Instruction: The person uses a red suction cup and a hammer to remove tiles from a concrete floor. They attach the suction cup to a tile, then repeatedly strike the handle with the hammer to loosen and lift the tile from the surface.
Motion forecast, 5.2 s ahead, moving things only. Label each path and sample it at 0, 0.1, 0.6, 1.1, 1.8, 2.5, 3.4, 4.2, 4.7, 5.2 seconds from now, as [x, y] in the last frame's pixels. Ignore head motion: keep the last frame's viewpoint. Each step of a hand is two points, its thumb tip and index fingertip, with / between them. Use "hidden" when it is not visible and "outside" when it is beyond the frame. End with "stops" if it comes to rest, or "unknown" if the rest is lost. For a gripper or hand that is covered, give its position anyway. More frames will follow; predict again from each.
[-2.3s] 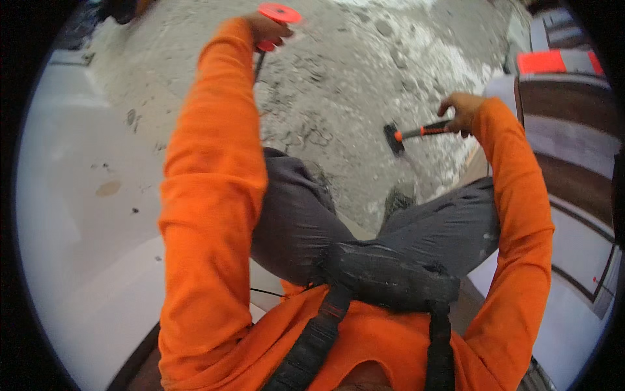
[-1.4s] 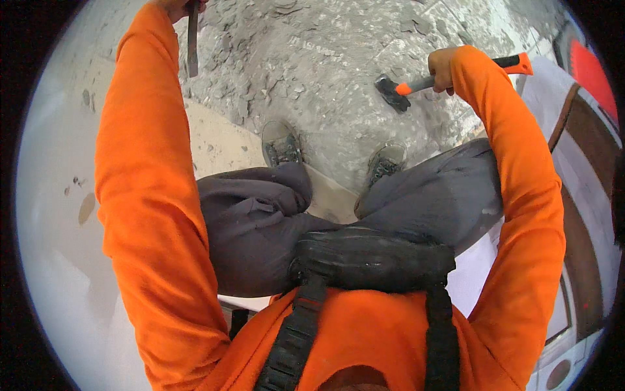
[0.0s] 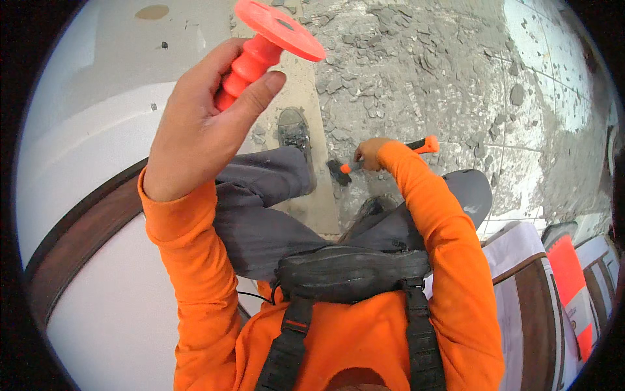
chisel with red grip and round hand guard: [256, 57] [232, 53] [180, 33] [225, 100] [299, 301] [321, 325] [323, 310] [304, 154] [316, 187] [320, 212]
hammer with orange and gray handle: [369, 160] [372, 149] [438, 94] [400, 184] [516, 307] [600, 254] [451, 290] [473, 184] [469, 177] [456, 160]
left hand: [281, 76]/[267, 59] [257, 66]/[247, 55] outside [249, 75]/[248, 93] [308, 302]/[298, 294] [334, 322]/[333, 319] [322, 303]/[333, 297] [312, 147]/[315, 147] [322, 180]/[321, 176] [334, 211]/[331, 204]
right hand: [368, 165]/[358, 159] [371, 154]/[364, 145] [438, 107]/[443, 94] [388, 157]/[395, 167] [512, 321]/[513, 324] [600, 228]/[599, 253] [440, 292]/[452, 294] [470, 198]/[478, 190] [485, 212]/[490, 192] [496, 213]/[504, 209]

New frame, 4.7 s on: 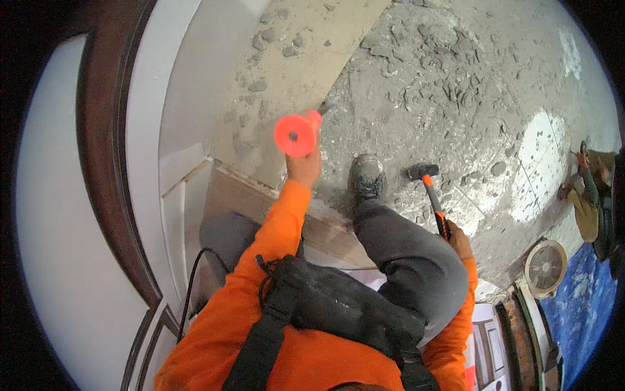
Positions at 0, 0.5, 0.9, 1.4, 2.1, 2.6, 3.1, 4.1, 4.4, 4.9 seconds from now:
chisel with red grip and round hand guard: [301, 130] [296, 160] [283, 138] [309, 111] [294, 122] [311, 119] [311, 121] [315, 127] [320, 123] [310, 123]
hammer with orange and gray handle: [434, 199] [428, 180] [428, 178] [419, 192] [330, 168] [314, 176] [319, 176] [301, 191] [311, 177] [305, 179]
left hand: [316, 127]/[313, 122] [315, 168]/[314, 158] [293, 151]/[291, 137] [322, 118]/[324, 110] [317, 113]/[312, 109] [324, 110]/[324, 105] [322, 109]/[328, 108] [325, 114]/[334, 115] [332, 111]/[330, 106] [322, 112]/[328, 108]
right hand: [436, 236]/[444, 222] [439, 240]/[445, 240] [435, 213]/[437, 216] [409, 200]/[412, 205] [334, 192]/[355, 182] [316, 190]/[335, 183] [319, 188]/[339, 182] [302, 205]/[321, 197] [313, 189]/[333, 182] [303, 193]/[332, 185]

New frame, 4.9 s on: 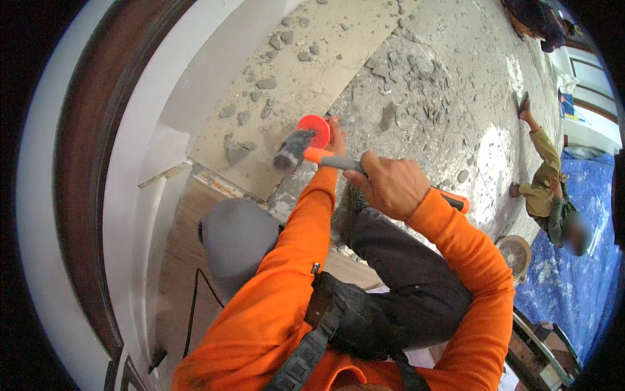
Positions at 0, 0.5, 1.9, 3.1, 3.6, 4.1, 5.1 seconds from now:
chisel with red grip and round hand guard: [315, 130] [324, 134] [334, 126] [311, 126] [322, 125] [314, 124] [323, 123]
hammer with orange and gray handle: [350, 165] [353, 174] [378, 161] [375, 170] [386, 162] [368, 165] [358, 180]
left hand: [333, 118]/[334, 118] [339, 119]/[345, 122] [346, 116]/[340, 116] [328, 112]/[328, 111] [340, 112]/[338, 115] [333, 109]/[333, 113] [343, 109]/[341, 113]
right hand: [351, 179]/[375, 172] [354, 187]/[377, 180] [374, 176]/[393, 168] [373, 182]/[394, 175] [382, 174]/[403, 169] [368, 181]/[389, 171] [362, 190]/[384, 175]

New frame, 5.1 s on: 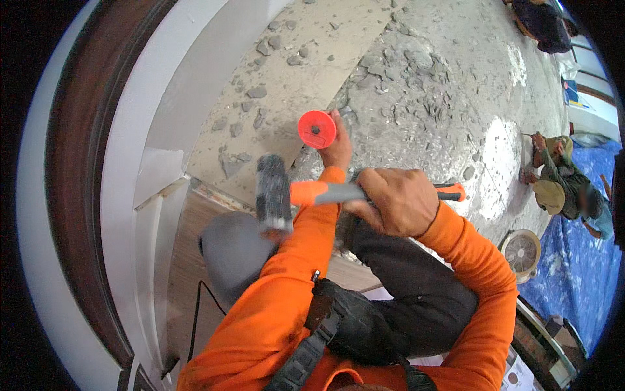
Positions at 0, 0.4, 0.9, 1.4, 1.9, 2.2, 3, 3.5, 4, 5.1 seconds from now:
hammer with orange and gray handle: [350, 193] [366, 183] [351, 202] [362, 190] [388, 169] [386, 182] [368, 187] [366, 193] [368, 171] [330, 195]
left hand: [337, 112]/[336, 117] [345, 113]/[341, 117] [343, 110]/[340, 113] [352, 113]/[347, 113] [344, 110]/[340, 111] [330, 115]/[326, 115] [334, 125]/[332, 129] [338, 124]/[333, 126] [337, 125]/[334, 128] [336, 127]/[336, 133]
right hand: [353, 204]/[377, 186] [369, 194]/[390, 182] [355, 209]/[379, 189] [365, 195]/[387, 178] [388, 181]/[408, 176] [387, 193]/[405, 186] [368, 198]/[390, 191] [362, 201]/[386, 189] [363, 194]/[385, 184] [339, 207]/[366, 189]

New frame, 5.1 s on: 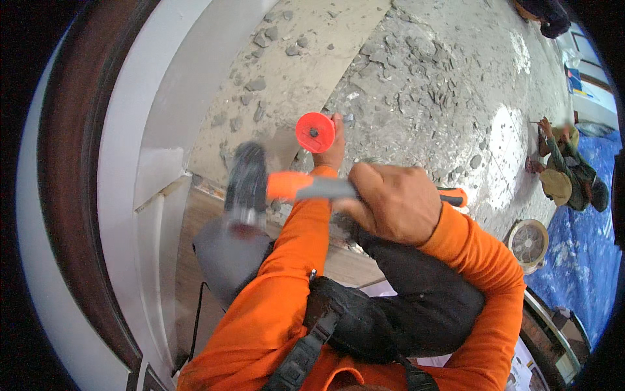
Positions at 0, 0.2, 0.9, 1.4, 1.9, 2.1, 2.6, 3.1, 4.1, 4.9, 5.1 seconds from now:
chisel with red grip and round hand guard: [316, 132] [317, 120] [310, 135] [336, 143] [333, 141] [338, 149] [329, 146] [321, 143] [329, 139] [336, 150] [341, 147]
hammer with orange and gray handle: [334, 189] [367, 159] [372, 185] [388, 191] [381, 183] [387, 219] [380, 208] [370, 203] [371, 178] [381, 221] [382, 191]
left hand: [338, 117]/[339, 123] [340, 113]/[339, 121] [333, 125]/[329, 125] [351, 131]/[345, 134] [353, 130]/[347, 134] [353, 130]/[347, 134] [349, 126]/[345, 133] [347, 126]/[341, 130] [348, 127]/[343, 130] [356, 129]/[352, 130] [355, 129]/[351, 128]
right hand: [344, 201]/[371, 182] [360, 179]/[384, 166] [374, 198]/[393, 187] [385, 203]/[405, 191] [379, 200]/[402, 188] [380, 229]/[401, 205] [372, 214]/[394, 195] [370, 218]/[397, 198] [366, 203]/[388, 189] [377, 224]/[399, 203] [380, 210]/[405, 195]

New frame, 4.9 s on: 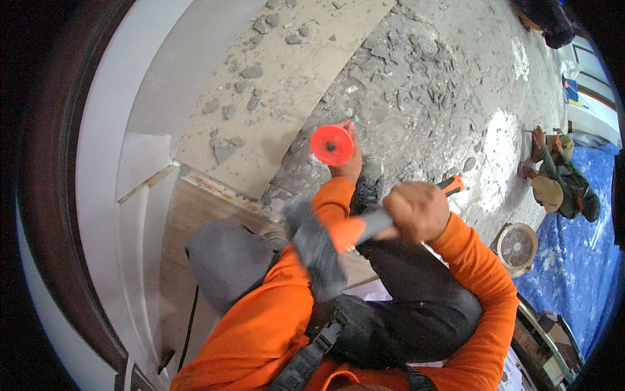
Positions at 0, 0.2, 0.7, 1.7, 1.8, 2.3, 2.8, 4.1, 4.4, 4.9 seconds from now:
chisel with red grip and round hand guard: [332, 145] [336, 142] [343, 146] [305, 123] [308, 125] [314, 132] [353, 123] [332, 154] [336, 148] [341, 149]
hammer with orange and gray handle: [379, 219] [381, 188] [383, 215] [389, 177] [389, 178] [391, 177] [402, 170] [374, 208] [384, 189] [378, 196]
left hand: [354, 124]/[349, 126] [353, 125]/[348, 123] [363, 129]/[360, 128] [332, 108]/[326, 110] [338, 117]/[332, 117] [346, 129]/[335, 122] [348, 126]/[353, 117] [344, 125]/[345, 138] [346, 130]/[349, 134] [349, 124]/[351, 138]
right hand: [375, 222]/[398, 201] [379, 208]/[404, 194] [381, 231]/[406, 210] [389, 192]/[410, 180] [390, 191]/[409, 180] [392, 188]/[408, 186] [402, 180]/[410, 182] [373, 223]/[394, 207] [378, 205]/[400, 193] [375, 213]/[397, 200]

